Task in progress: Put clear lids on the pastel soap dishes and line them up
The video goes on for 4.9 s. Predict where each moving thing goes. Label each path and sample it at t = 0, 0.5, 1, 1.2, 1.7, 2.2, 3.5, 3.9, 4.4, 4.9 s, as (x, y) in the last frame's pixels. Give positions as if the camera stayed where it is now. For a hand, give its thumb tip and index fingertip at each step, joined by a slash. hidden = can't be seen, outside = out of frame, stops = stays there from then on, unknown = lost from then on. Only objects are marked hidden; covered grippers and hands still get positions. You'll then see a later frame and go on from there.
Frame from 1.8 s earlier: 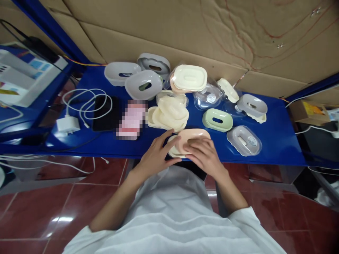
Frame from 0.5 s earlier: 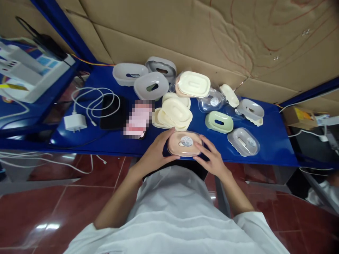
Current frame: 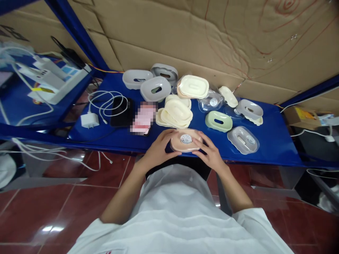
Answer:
peach soap dish: (186, 140) (200, 141) (268, 139) stops
green soap dish: (219, 121) (219, 121) (219, 121) (219, 121) (200, 130) (190, 135) (187, 139) stops
cream drip tray: (178, 110) (178, 110) (178, 110) (178, 110) (178, 110) (176, 107) (204, 118) stops
clear lid with sticker: (186, 139) (202, 140) (270, 138) stops
clear lid with sticker: (210, 102) (210, 102) (210, 102) (210, 102) (210, 102) (210, 102) (212, 102) (214, 112) (215, 119) (214, 115)
left hand: (180, 152)/(179, 133) (179, 150)/(179, 130) (176, 140)/(182, 130) (176, 140)/(181, 130) (177, 143)/(183, 133) (184, 148)/(186, 145) (179, 148)/(180, 147) stops
right hand: (194, 152)/(192, 139) (206, 152)/(213, 136) (263, 146)/(283, 141) (264, 143)/(283, 134) (194, 140)/(191, 128) (180, 120)/(178, 114) (212, 114)/(211, 96) (211, 119)/(215, 105) (219, 128)/(219, 119) (213, 126)/(213, 119)

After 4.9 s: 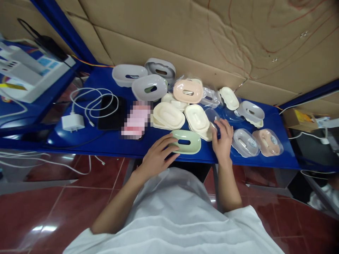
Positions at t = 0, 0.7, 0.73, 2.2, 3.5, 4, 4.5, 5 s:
green soap dish: (185, 142) (193, 140) (193, 140) (188, 144) (286, 141) stops
peach soap dish: (188, 90) (188, 90) (188, 90) (188, 90) (188, 90) (188, 90) (188, 90) (193, 99)
cream drip tray: (197, 118) (197, 118) (197, 118) (197, 118) (197, 118) (199, 125) (200, 133) (196, 134)
cream drip tray: (207, 132) (194, 152) (195, 152) hidden hidden hidden hidden hidden
cream drip tray: (169, 116) (169, 116) (169, 116) (169, 116) (169, 115) (176, 136) (182, 145) (182, 151)
clear lid with sticker: (215, 119) (220, 120) (220, 120) (190, 144) (288, 140) stops
left hand: (177, 153)/(180, 151) (183, 152)/(186, 147) (184, 152)/(187, 147) (180, 156)/(181, 133) (172, 135)/(178, 127) (176, 150)/(187, 150) (185, 162)/(193, 162) (176, 162)/(183, 153)
right hand: (214, 130)/(213, 122) (203, 156)/(207, 147) (201, 156)/(206, 145) (191, 159)/(187, 144) (303, 152)/(307, 140) (197, 140)/(197, 130) (207, 137)/(203, 125) (200, 113)/(197, 107)

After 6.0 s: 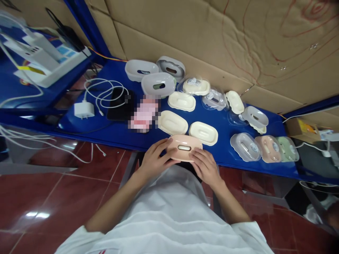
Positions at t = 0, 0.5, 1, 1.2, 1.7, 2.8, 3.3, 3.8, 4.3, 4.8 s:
peach soap dish: (184, 148) (183, 144) (184, 150) (184, 150) (184, 148) (217, 135) (277, 117) (270, 115) stops
cream drip tray: (203, 133) (203, 133) (203, 133) (203, 133) (203, 133) (203, 133) (203, 133) (203, 133) (208, 127) (202, 121)
clear lid with sticker: (190, 84) (190, 84) (193, 85) (189, 95) (188, 147) (221, 135) (278, 116) (272, 114) stops
left hand: (178, 158)/(176, 151) (176, 154)/(176, 148) (179, 161)/(177, 147) (179, 161)/(178, 145) (180, 161)/(174, 133) (180, 160)/(175, 131) (179, 151)/(184, 141) (183, 145)/(187, 141) (194, 139)/(197, 137) (190, 135)/(193, 136)
right hand: (193, 162)/(189, 156) (199, 139)/(192, 131) (194, 91)/(190, 86) (200, 102)/(195, 97) (189, 164)/(188, 149) (216, 152)/(222, 139) (269, 124)/(281, 116) (251, 117)/(250, 110) (221, 102)/(224, 96) (213, 118)/(213, 111)

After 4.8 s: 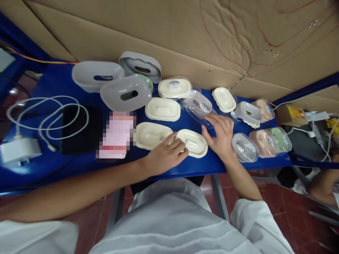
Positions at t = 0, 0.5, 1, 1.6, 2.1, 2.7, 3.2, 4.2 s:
grey soap dish: (196, 104) (196, 104) (196, 105) (194, 134) (195, 142) (196, 146) (196, 146) (208, 104)
cream drip tray: (153, 136) (153, 136) (153, 136) (153, 136) (153, 136) (153, 136) (153, 136) (166, 137)
clear lid with sticker: (201, 107) (211, 102) (212, 107) (212, 107) (212, 107) (205, 127) (198, 143) (209, 102)
left hand: (181, 150)/(184, 150) (183, 158)/(184, 160) (181, 153)/(183, 156) (179, 147)/(189, 146) (184, 153)/(190, 153) (181, 153)/(194, 150) (180, 152)/(192, 145) (179, 155)/(182, 151)
right hand: (205, 127)/(204, 119) (210, 118)/(208, 111) (200, 118)/(197, 115) (198, 150)/(192, 147) (207, 135)/(204, 124) (210, 139)/(213, 129) (197, 161)/(195, 149) (192, 124)/(183, 111)

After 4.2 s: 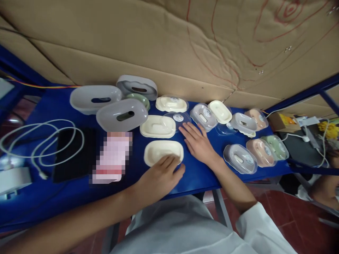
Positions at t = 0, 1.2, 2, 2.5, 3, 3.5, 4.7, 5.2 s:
grey soap dish: (244, 123) (244, 119) (180, 146) (179, 153) (180, 148) (180, 146) (206, 107) (206, 107)
cream drip tray: (164, 152) (178, 148) (179, 160) hidden hidden hidden hidden hidden
cream drip tray: (158, 126) (158, 126) (158, 126) (158, 126) (158, 126) (158, 126) (176, 140) (168, 144)
clear lid with sticker: (180, 120) (180, 120) (180, 120) (176, 127) (187, 128) (180, 144) (208, 104) (208, 104)
clear lid with sticker: (226, 128) (226, 128) (226, 128) (226, 128) (226, 128) (226, 128) (226, 128) (218, 133)
left hand: (178, 172)/(181, 168) (169, 162)/(173, 161) (171, 161)/(173, 154) (174, 167)/(170, 163) (173, 159)/(177, 148) (170, 157)/(174, 146) (176, 161)/(181, 155) (168, 156)/(174, 153)
right hand: (189, 138)/(180, 126) (241, 123)/(244, 124) (188, 157)/(176, 150) (188, 141)/(184, 127) (196, 143)/(196, 128) (191, 160)/(188, 146) (207, 122)/(224, 105) (211, 137)/(212, 129)

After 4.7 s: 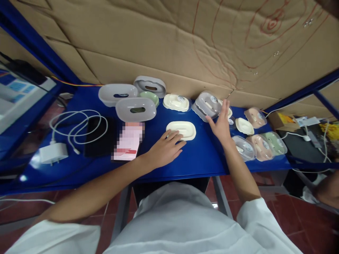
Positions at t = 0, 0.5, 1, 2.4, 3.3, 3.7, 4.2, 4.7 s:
grey soap dish: (136, 109) (136, 109) (136, 109) (136, 109) (189, 134) (188, 138) (184, 141) (186, 138)
cream drip tray: (181, 131) (175, 133) (173, 133) (165, 118) stops
cream drip tray: (228, 111) (228, 111) (224, 108) (188, 145) (183, 146) (186, 150) hidden hidden
clear lid with sticker: (229, 123) (219, 127) (219, 127) (219, 127) (219, 127) (219, 127) (208, 137) (189, 138)
left hand: (181, 148)/(185, 143) (174, 143)/(179, 142) (173, 142)/(177, 142) (180, 153)/(181, 151) (179, 148)/(187, 130) (180, 148)/(184, 140) (175, 151)/(179, 142) (178, 148)/(186, 124)
right hand: (209, 116)/(224, 101) (212, 129)/(214, 124) (224, 116)/(226, 117) (161, 119)/(156, 115) (193, 149)/(189, 141) (194, 152)/(188, 142) (205, 145)/(210, 132) (192, 153)/(186, 140)

